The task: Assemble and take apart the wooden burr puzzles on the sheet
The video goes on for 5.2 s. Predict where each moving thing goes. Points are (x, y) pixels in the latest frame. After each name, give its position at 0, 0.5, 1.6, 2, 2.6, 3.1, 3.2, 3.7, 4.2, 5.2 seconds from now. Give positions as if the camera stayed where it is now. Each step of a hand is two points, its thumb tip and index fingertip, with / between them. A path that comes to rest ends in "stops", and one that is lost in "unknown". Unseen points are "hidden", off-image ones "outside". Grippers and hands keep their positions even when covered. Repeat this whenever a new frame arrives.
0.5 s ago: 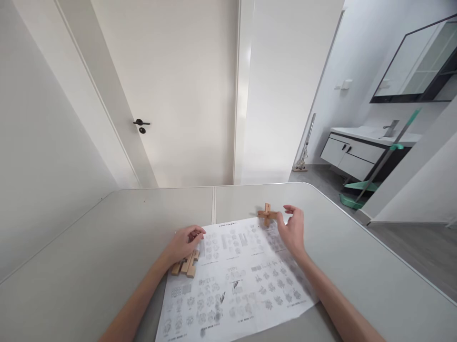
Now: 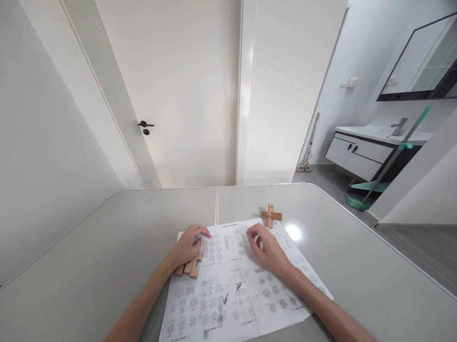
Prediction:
light wooden burr puzzle pieces: (189, 266) (197, 268) (208, 266) (216, 268) (226, 263) (219, 260) (220, 260) (222, 257) (225, 253) (227, 254)
left hand: (200, 241)/(210, 240) (203, 241)/(215, 241) (198, 295)/(209, 250) (214, 289)/(218, 263) (227, 284)/(227, 258) (224, 277)/(223, 247) (224, 275)/(224, 246) (229, 266)/(226, 241) (234, 266)/(229, 240) (237, 272)/(232, 245)
right hand: (251, 238)/(249, 239) (242, 251)/(239, 254) (241, 253)/(238, 255) (239, 255)/(237, 254) (235, 284)/(231, 255) (244, 240)/(244, 227) (246, 237)/(245, 227) (246, 236)/(238, 235) (241, 244)/(233, 246) (236, 255)/(237, 251)

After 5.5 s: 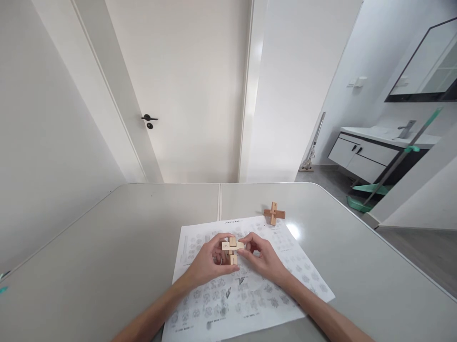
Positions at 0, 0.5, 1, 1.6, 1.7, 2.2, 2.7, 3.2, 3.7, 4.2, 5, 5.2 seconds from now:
light wooden burr puzzle pieces: (233, 249) (233, 249) (232, 249) (234, 249) (234, 249) (233, 250) (232, 248) (232, 245) (233, 245) (235, 242) (261, 221) (261, 221)
left hand: (241, 268)/(235, 242) (239, 269)/(234, 243) (239, 267)/(235, 242) (241, 270)/(237, 243) (240, 271)/(237, 243) (240, 271)/(236, 243) (239, 268)/(235, 241) (238, 264)/(234, 238) (239, 264)/(236, 238) (239, 258)/(234, 230) (231, 244)/(231, 240) (233, 254)/(232, 240)
right hand: (240, 249)/(240, 248) (240, 248)/(241, 248) (239, 248)/(240, 247) (238, 250)/(235, 240) (238, 251)/(234, 241) (238, 250)/(236, 245) (237, 248)/(236, 242) (239, 244)/(240, 245) (240, 244)/(240, 244) (243, 242)/(241, 242) (263, 220)/(270, 228) (262, 221)/(269, 227)

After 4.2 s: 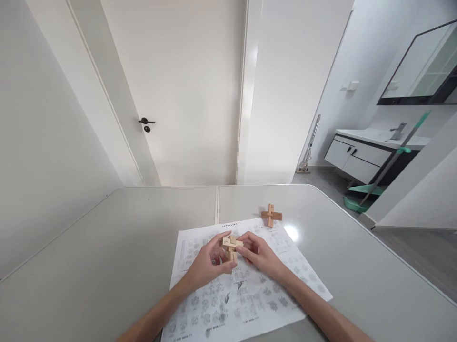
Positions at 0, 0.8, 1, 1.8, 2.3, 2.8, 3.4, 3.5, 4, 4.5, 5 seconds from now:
light wooden burr puzzle pieces: (232, 246) (258, 224) (258, 224) (246, 232) (245, 236) (238, 245) (232, 254) (234, 249) (232, 254) (225, 248) (224, 245)
single notched wooden puzzle piece: hidden (229, 259) (229, 259) (227, 249) (226, 249) (225, 247) (236, 239) (239, 235) (238, 237) (242, 240) (241, 242)
left hand: (236, 262)/(232, 233) (228, 247)/(229, 243) (230, 257)/(229, 244) (233, 264)/(232, 235) (234, 262)/(231, 233) (233, 261)/(226, 237) (231, 261)/(230, 234) (227, 251)/(228, 237) (231, 249)/(229, 262) (224, 239)/(230, 242) (224, 240)/(229, 242)
right hand: (240, 245)/(239, 246) (260, 223)/(267, 230) (259, 224)/(267, 230) (251, 232)/(257, 235) (251, 233)/(254, 237) (245, 244)/(239, 241) (237, 254)/(231, 248) (239, 248)/(234, 244) (236, 252)/(233, 246) (243, 240)/(240, 225) (243, 239)/(239, 232)

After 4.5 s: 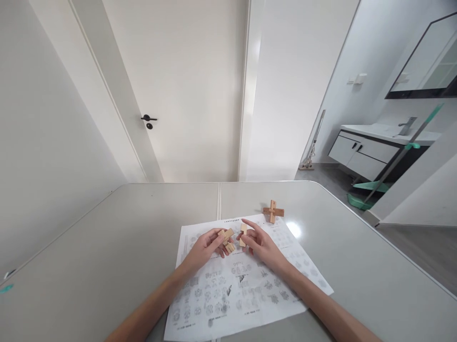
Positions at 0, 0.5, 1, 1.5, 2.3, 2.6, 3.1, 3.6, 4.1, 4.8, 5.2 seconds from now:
left hand: (225, 233)/(232, 236) (226, 234)/(230, 236) (224, 233)/(226, 231) (223, 232)/(227, 230) (226, 234)/(230, 233) (223, 232)/(226, 232) (224, 232)/(227, 229) (237, 255)/(232, 230) (231, 253)/(233, 232) (233, 260)/(238, 237) (237, 262)/(237, 234)
right hand: (244, 234)/(242, 220) (244, 233)/(240, 227) (244, 234)/(243, 229) (241, 239)/(243, 234) (245, 233)/(241, 233) (251, 227)/(250, 229) (243, 238)/(242, 234) (239, 244)/(240, 240) (239, 248)/(234, 243) (236, 254)/(232, 252) (241, 244)/(238, 241)

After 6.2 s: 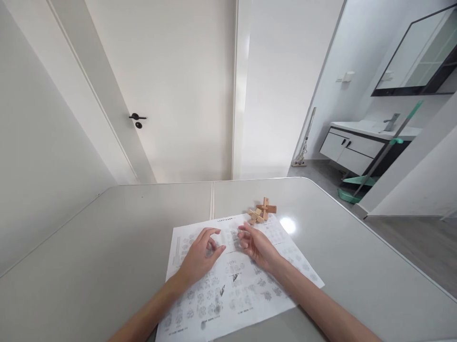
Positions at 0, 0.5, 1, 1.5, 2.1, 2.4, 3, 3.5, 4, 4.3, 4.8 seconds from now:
left hand: (223, 245)/(222, 235) (202, 236)/(204, 229) (182, 224)/(178, 227) (181, 222)/(177, 226) (178, 220)/(173, 229) (175, 219)/(172, 228) (174, 218)/(170, 228) (172, 219)/(169, 228) stops
right hand: (243, 222)/(242, 230) (237, 229)/(240, 239) (236, 240)/(235, 246) (235, 241)/(234, 246) (236, 242)/(234, 248) (235, 242)/(234, 248) (237, 242)/(235, 248) (236, 239)/(236, 246) (245, 227)/(248, 217) stops

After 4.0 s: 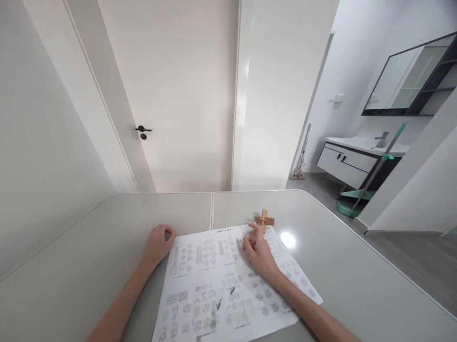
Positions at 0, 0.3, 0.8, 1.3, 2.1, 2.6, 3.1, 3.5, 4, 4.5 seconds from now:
light wooden burr puzzle pieces: (255, 232) (255, 233) (253, 232) (251, 232) (221, 261) (221, 258) (226, 262) (224, 258) (226, 257) (222, 245)
left hand: (173, 232)/(172, 235) (174, 232)/(173, 235) (174, 232)/(173, 236) (177, 231)/(176, 235) (227, 276)/(227, 247) (229, 277)/(225, 243) (235, 284)/(230, 250) (235, 276)/(230, 247) (223, 253)/(229, 244) (215, 240)/(216, 246)
right hand: (245, 238)/(248, 227) (248, 236)/(252, 226) (248, 237)/(251, 227) (245, 238)/(245, 236) (228, 273)/(227, 266) (230, 266)/(225, 267) (228, 273)/(232, 269) (232, 270)/(231, 258) (224, 274)/(223, 246) (230, 260)/(232, 241)

